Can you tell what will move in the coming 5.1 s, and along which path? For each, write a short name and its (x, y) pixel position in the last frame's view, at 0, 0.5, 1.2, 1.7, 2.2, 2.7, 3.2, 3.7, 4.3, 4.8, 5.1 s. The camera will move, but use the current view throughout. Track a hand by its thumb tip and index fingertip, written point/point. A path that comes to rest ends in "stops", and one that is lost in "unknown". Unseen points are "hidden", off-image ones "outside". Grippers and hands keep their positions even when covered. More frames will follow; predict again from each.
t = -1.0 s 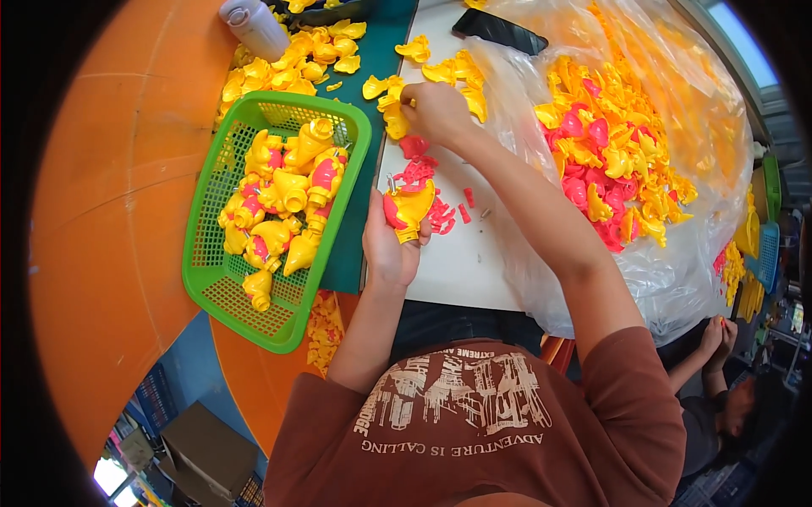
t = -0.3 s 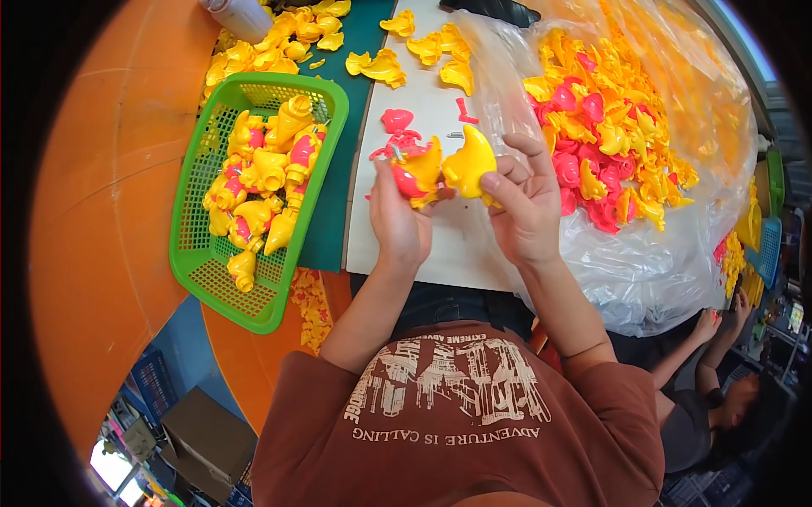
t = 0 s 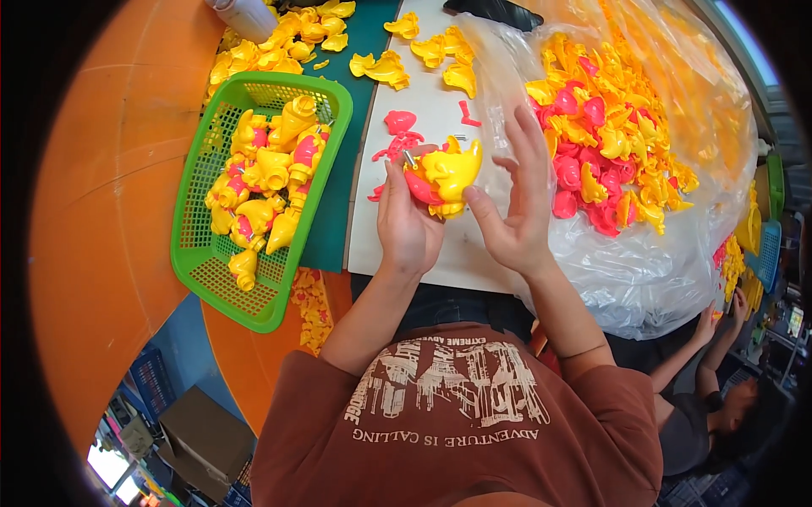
yellow and pink toy body with metal pin: (429, 181) (432, 186) (479, 214) (471, 155) (439, 146) (462, 134) (472, 132) (405, 106) (323, 149) (346, 130) (415, 126)
yellow plastic half shell: (455, 169) (453, 178) (486, 200) (478, 155) (453, 171) (469, 158) (474, 143) (415, 113) (326, 140) hidden hidden
small yellow plastic piece: (362, 63) (362, 63) (362, 63) (362, 63) (362, 63) (362, 63) (362, 63) (362, 63) (335, 45) (349, 96) hidden
curved yellow plastic half shell: (390, 70) (390, 70) (390, 70) (390, 70) (390, 70) (390, 70) (390, 70) (390, 70) (387, 104) (381, 106) (376, 107)
left hand: (380, 166)/(423, 144) (385, 161)/(438, 146) (413, 173)/(476, 154) (492, 172)/(467, 124) (467, 204)/(440, 124) (476, 175)/(457, 121) (476, 160)/(451, 118) (417, 121)/(392, 106) (292, 143)/(315, 135) (322, 116)/(348, 104) (377, 112)/(402, 101)
right hand: (480, 178)/(502, 131) (456, 212)/(467, 161) (490, 248)/(507, 193) (483, 216)/(492, 147) (492, 140)/(457, 112) (503, 122)/(481, 113) (507, 104)/(478, 119) (432, 80)/(411, 103) (335, 60)/(346, 47) (359, 94)/(347, 76) (434, 109)/(410, 91)

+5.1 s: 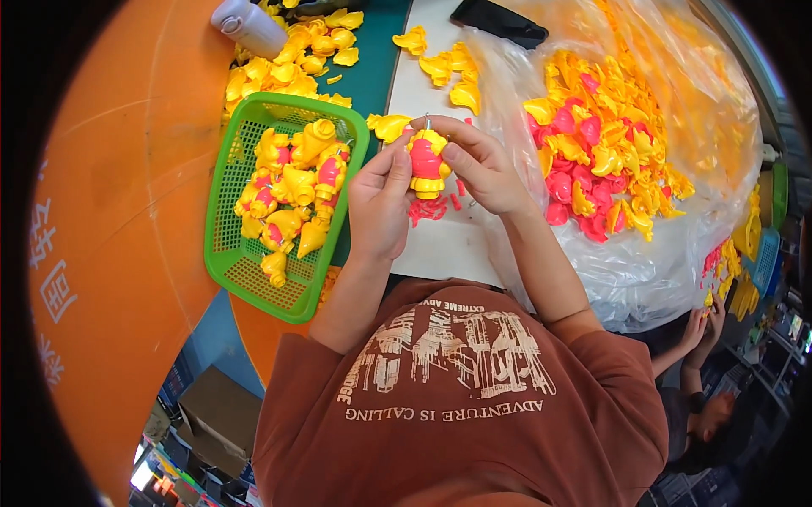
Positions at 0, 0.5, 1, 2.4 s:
yellow and pink toy body with metal pin: (426, 162) (459, 190) (479, 213) (267, 168)
left hand: (394, 149)/(414, 133) (467, 203)/(450, 153) (489, 236)/(473, 175) (475, 199)/(474, 171)
right hand: (442, 147)/(422, 125) (481, 180)/(457, 149) (507, 199)/(483, 180) (539, 122)/(548, 114)

